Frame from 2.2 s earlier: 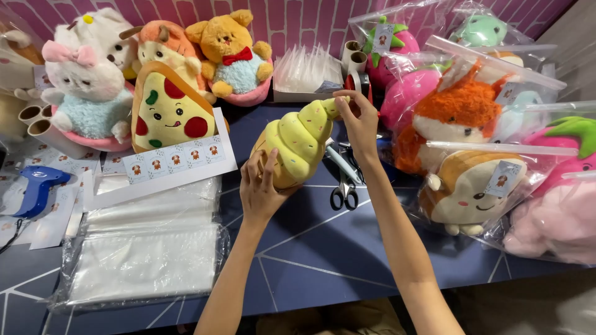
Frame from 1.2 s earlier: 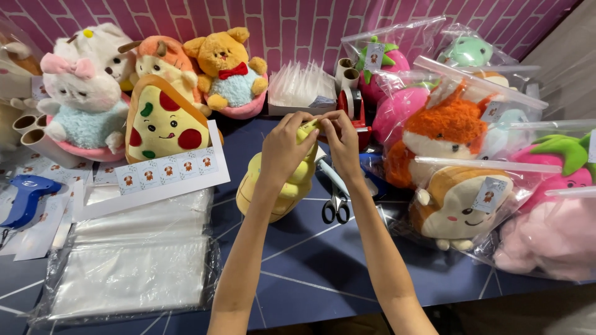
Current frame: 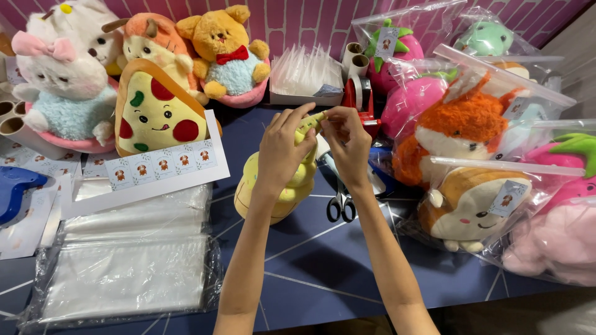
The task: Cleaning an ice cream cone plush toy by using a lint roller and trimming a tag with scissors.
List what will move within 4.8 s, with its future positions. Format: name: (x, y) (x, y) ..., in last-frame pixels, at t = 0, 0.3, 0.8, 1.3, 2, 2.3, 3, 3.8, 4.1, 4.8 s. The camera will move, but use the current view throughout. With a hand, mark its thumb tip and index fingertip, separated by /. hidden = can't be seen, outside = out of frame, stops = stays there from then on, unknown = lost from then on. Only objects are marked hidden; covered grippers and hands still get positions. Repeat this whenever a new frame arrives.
yellow ice cream cone plush: (283, 175) (283, 176) (282, 176) (281, 175) (278, 175) (277, 175) (268, 167) stops
left hand: (312, 131)/(314, 107) (315, 133)/(315, 118) (316, 130)/(309, 122) (310, 133)/(322, 118) (298, 126)/(309, 119) (297, 126)/(308, 120) (293, 130)/(302, 118) (299, 118)/(298, 123) (299, 117)/(300, 123) (293, 115)/(294, 118)
right hand: (325, 121)/(327, 112) (324, 122)/(322, 112) (323, 124)/(320, 113) (323, 123)/(318, 115) (316, 125)/(311, 113) (314, 125)/(308, 113) (310, 128)/(306, 119) (302, 129)/(305, 120) (302, 129)/(305, 121) (311, 126)/(303, 119)

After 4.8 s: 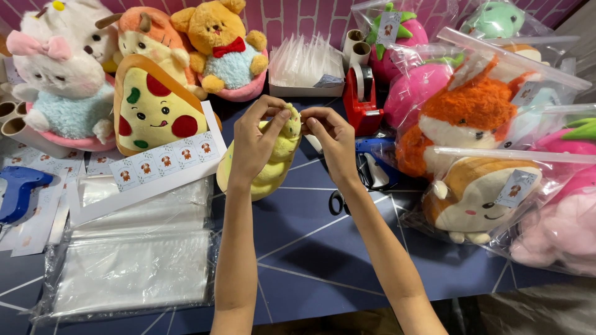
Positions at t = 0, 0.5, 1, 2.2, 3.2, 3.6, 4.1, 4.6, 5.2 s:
left hand: (289, 108)/(290, 110) (299, 114)/(298, 114) (293, 116)/(304, 113) (284, 106)/(286, 114) (291, 109)/(299, 112) (287, 112)/(289, 117) (296, 114)/(292, 119) stops
right hand: (308, 118)/(300, 112) (300, 121)/(300, 110) (301, 122)/(302, 118) (299, 123)/(296, 112) (297, 123)/(298, 111) (296, 124)/(297, 110) (309, 117)/(305, 114) (302, 121)/(304, 111) (301, 120)/(303, 110)

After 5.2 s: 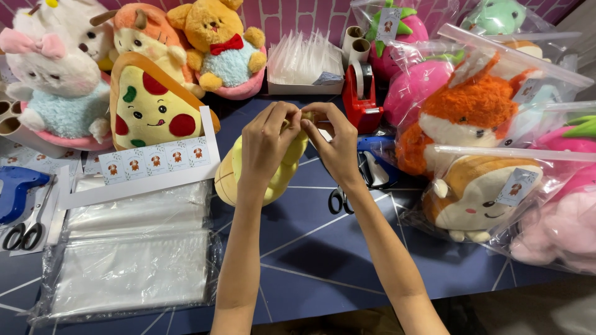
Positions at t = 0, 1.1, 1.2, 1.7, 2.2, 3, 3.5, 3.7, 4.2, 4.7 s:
yellow ice cream cone plush: (270, 163) (283, 169) (285, 172) (282, 174) (277, 176) (272, 172) (266, 170) (266, 170) (270, 171) (274, 171)
black-handled scissors: (337, 195) (337, 195) (337, 195) (337, 195) (337, 195) (337, 195) (342, 193) (346, 193) (353, 176) (334, 159)
left hand: (299, 112)/(295, 120) (319, 121)/(318, 109) (320, 125)/(319, 110) (317, 121)/(316, 112) (307, 117)/(304, 113) (280, 105)/(279, 105) (253, 96)/(254, 98) (252, 95)/(254, 98) (269, 100)/(269, 102) (288, 104)/(287, 108)
right hand: (300, 118)/(302, 108) (325, 108)/(320, 104) (326, 108)/(322, 101) (322, 114)/(327, 100) (310, 116)/(317, 108) (363, 165)/(360, 163) (350, 201)/(361, 196) (357, 199)/(368, 198) (359, 192)/(354, 186) (346, 174)/(352, 168)

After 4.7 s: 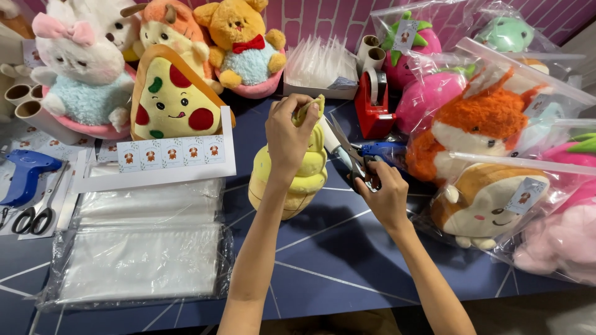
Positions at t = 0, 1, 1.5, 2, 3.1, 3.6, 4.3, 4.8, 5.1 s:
black-handled scissors: (355, 158) (362, 146) (361, 141) (363, 142) (371, 177) (373, 181) stops
left hand: (315, 103)/(313, 107) (324, 106)/(321, 111) (322, 104)/(320, 108) (322, 103)/(320, 108) (289, 91)/(288, 94) (303, 95)/(300, 98) (313, 101)/(316, 107) (334, 115)/(322, 102) (319, 111)/(318, 105)
right hand: (360, 176)/(367, 170) (362, 159)/(370, 156) (364, 154)/(377, 152) (367, 156)/(376, 155) (376, 186)/(376, 175) (355, 150)/(354, 145) (324, 106)/(322, 103) (328, 105)/(328, 104) (328, 103)/(328, 100)

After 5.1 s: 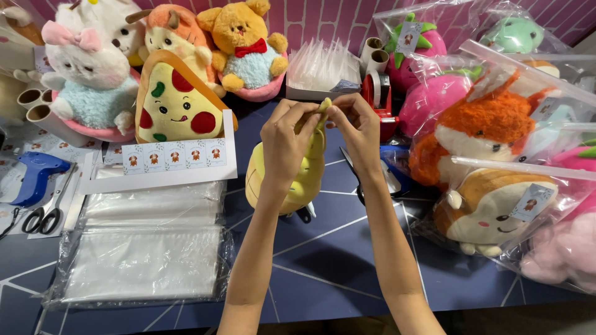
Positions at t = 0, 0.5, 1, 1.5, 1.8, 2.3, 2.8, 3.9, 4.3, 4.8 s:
yellow ice cream cone plush: (293, 167) (294, 168) (289, 164) (292, 164) (294, 163) (306, 147) (307, 150) (277, 178) (286, 173) (296, 174)
lint roller with light blue handle: (309, 207) (309, 207) (309, 207) (309, 207) (309, 207) (309, 207) (309, 207) (333, 166) (371, 162) (358, 166)
left hand: (319, 114)/(318, 109) (318, 109)/(318, 111) (312, 127)/(307, 105) (313, 145)/(309, 107) (311, 138)/(297, 114) (315, 120)/(292, 102) (309, 158)/(295, 122) (283, 178)/(246, 128) (291, 172)/(266, 127) (306, 172)/(284, 125)
right hand: (327, 106)/(328, 103) (327, 106)/(322, 103) (323, 105)/(320, 91) (334, 102)/(328, 104) (318, 109)/(317, 90) (311, 121)/(319, 102) (329, 112)/(322, 106) (338, 169)/(342, 164) (371, 167)/(368, 162) (354, 168)/(359, 165)

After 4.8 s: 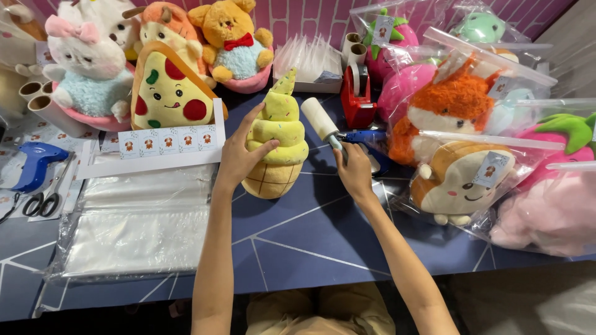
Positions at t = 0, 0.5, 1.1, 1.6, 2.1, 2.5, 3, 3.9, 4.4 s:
yellow ice cream cone plush: (276, 143) (274, 143) (261, 137) (270, 140) stops
black-handled scissors: hidden hidden (343, 157) (355, 136) (331, 132) (323, 132) (320, 130) (321, 128) (341, 110)
lint roller with light blue handle: (330, 135) (320, 131) (299, 156) stops
left hand: (284, 141)/(264, 101) (280, 141)/(253, 104) (271, 135)/(251, 101) (283, 136)/(265, 104) (286, 142)/(275, 105) stops
right hand: (334, 147)/(339, 146) (328, 141)/(336, 134) (351, 172)/(359, 168) (361, 152)/(363, 149) (340, 152)/(348, 141) (333, 150)/(342, 139) (331, 146)/(339, 138) (332, 144)/(342, 139) (347, 135)/(360, 127)

